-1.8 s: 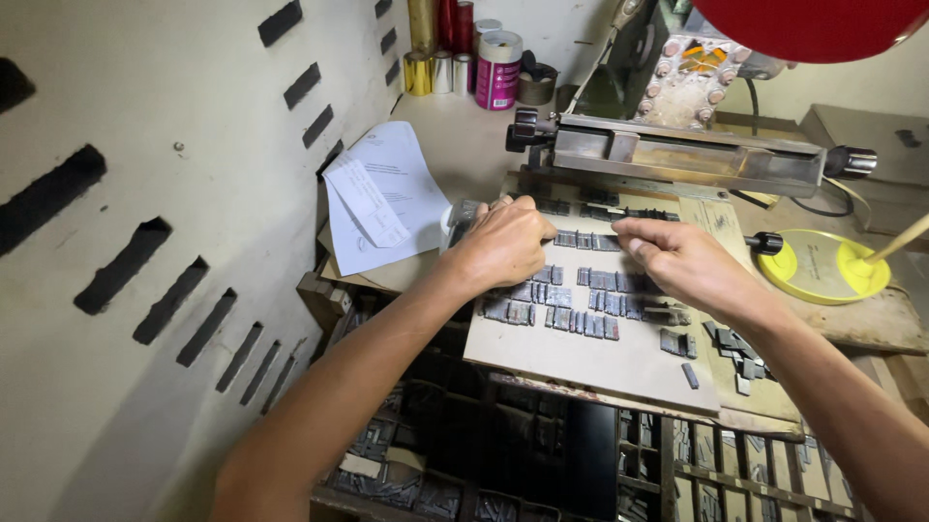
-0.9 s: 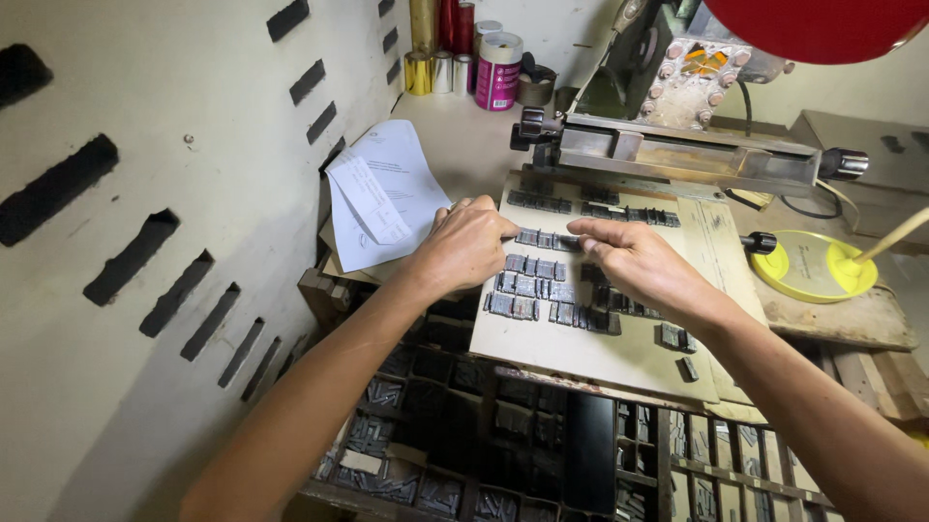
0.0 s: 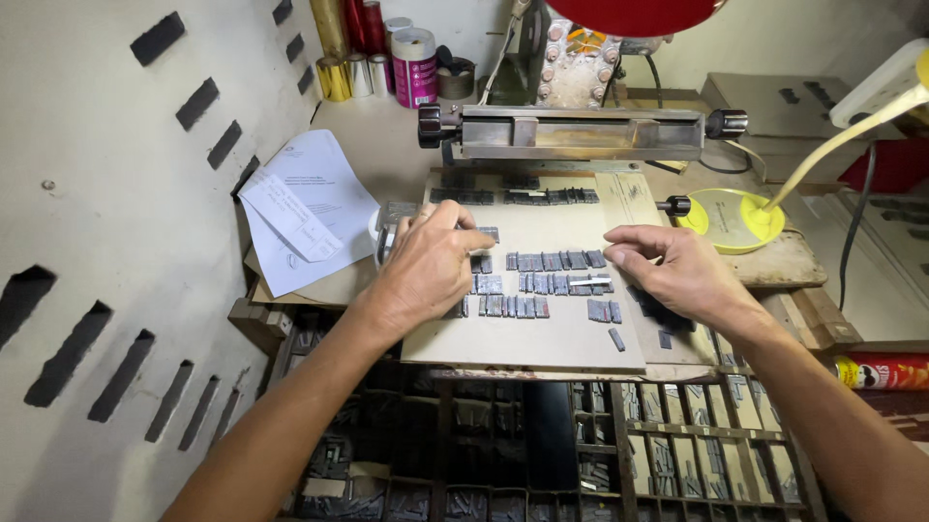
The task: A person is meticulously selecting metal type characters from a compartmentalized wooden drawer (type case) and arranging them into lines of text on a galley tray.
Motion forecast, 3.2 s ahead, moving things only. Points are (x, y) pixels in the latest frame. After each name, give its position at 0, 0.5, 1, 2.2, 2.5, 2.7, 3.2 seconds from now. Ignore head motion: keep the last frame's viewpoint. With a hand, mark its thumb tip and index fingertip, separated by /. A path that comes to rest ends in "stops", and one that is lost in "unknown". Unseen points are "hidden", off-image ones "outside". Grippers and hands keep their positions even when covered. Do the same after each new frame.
left hand: (455, 243)/(490, 254) (474, 251)/(504, 265) (477, 263)/(506, 273) (384, 271)/(424, 259) (386, 274)/(427, 262) (386, 275)/(429, 263) (395, 272)/(432, 261)
right hand: (621, 251)/(606, 234) (614, 259)/(598, 238) (604, 256)/(585, 235) (516, 281)/(489, 256) (516, 279)/(483, 252) (510, 275)/(479, 254) (502, 265)/(482, 248)

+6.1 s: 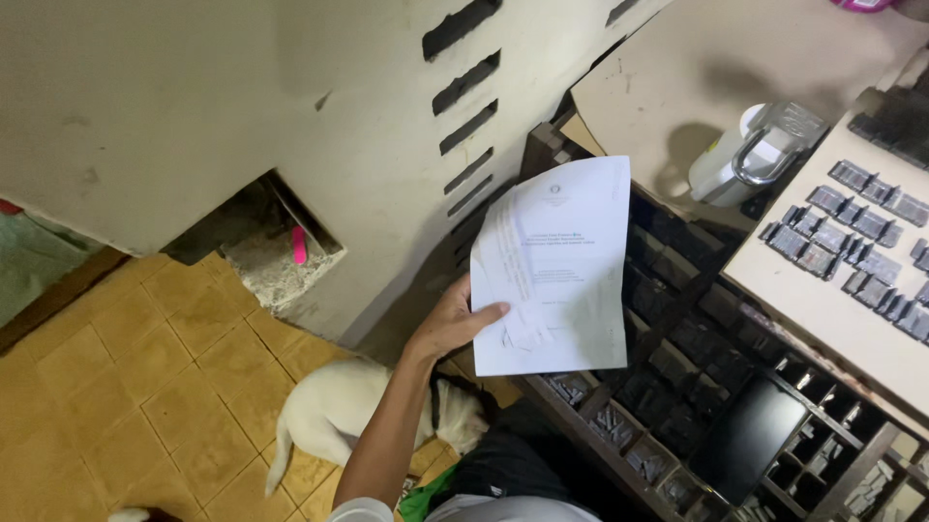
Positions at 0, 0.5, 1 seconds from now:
left hand: (509, 312)/(508, 286) (507, 277)/(497, 257) (496, 266)/(486, 235)

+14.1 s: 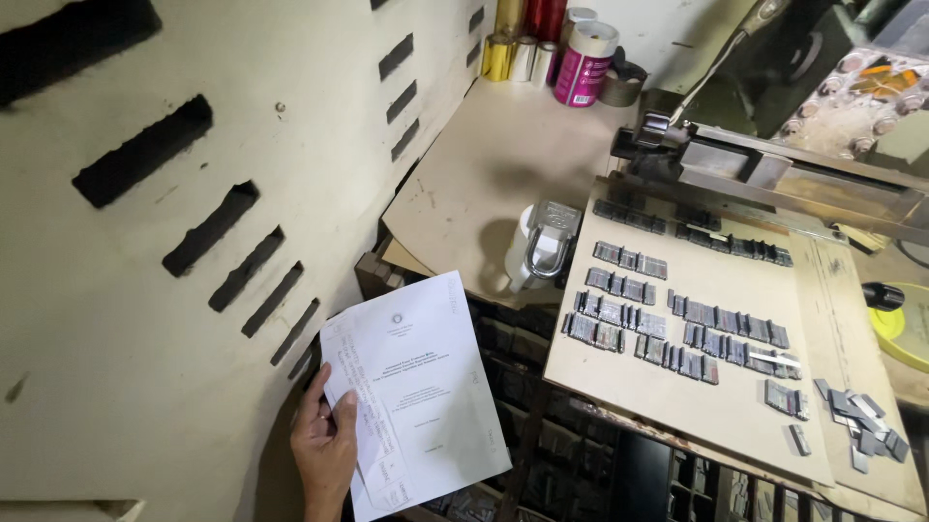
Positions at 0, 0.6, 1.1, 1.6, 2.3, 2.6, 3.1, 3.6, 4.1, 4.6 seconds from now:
white printed sheet with paper slip: (414, 394) (418, 396) (428, 414) stops
long line of metal type: (729, 319) (729, 319) (729, 319) (729, 319) (740, 326) (744, 327) (746, 329) (743, 329) (755, 311) (744, 282)
left hand: (353, 399)/(329, 369) (353, 400)/(328, 373) (423, 345)/(428, 326) (647, 306)/(661, 301) (653, 323)/(668, 318) (651, 322)/(680, 312) (663, 323)/(676, 324) (681, 314)/(684, 321) (695, 292)/(694, 302) (690, 262)/(687, 272)

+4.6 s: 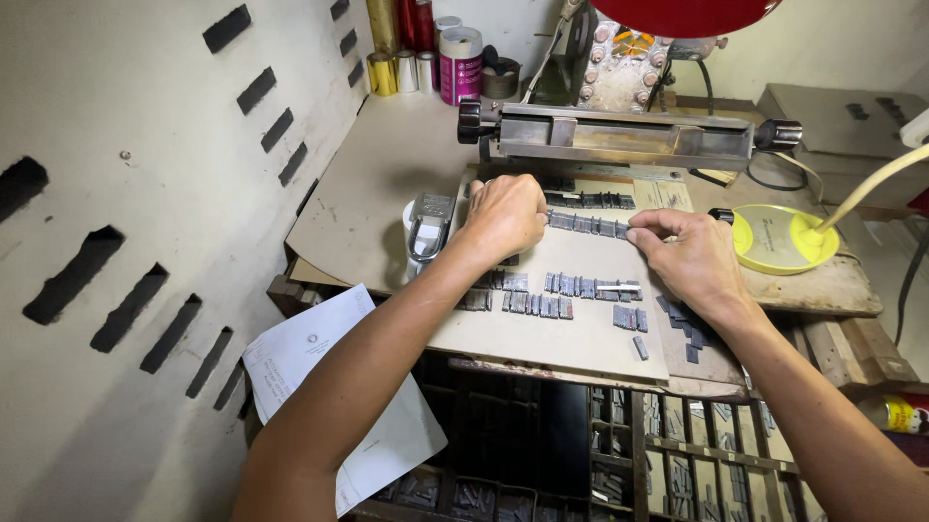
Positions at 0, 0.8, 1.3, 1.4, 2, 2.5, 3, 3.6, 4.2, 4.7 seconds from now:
short line of metal type: hidden (494, 230) (537, 237) (550, 241) (569, 261) stops
long line of metal type: (588, 225) (572, 219) (572, 219) (572, 219) (572, 219) (572, 219) (544, 225) (517, 236) stops
left hand: (542, 218)/(544, 227) (435, 232)/(461, 235) (490, 240)/(505, 245) (503, 245)/(516, 248) (512, 268)/(525, 274) (505, 231)/(516, 230) (481, 233)/(502, 232) (445, 238)/(477, 240) (453, 239)/(476, 243) (478, 232)/(480, 245)
right hand: (636, 233)/(631, 219) (551, 242)/(530, 226) (576, 247)/(559, 230) (591, 250)/(577, 233) (614, 260)/(596, 246) (632, 240)/(625, 219) (596, 239)/(586, 224) (572, 236)/(560, 224) (571, 239)/(559, 228) (563, 245)/(556, 231)

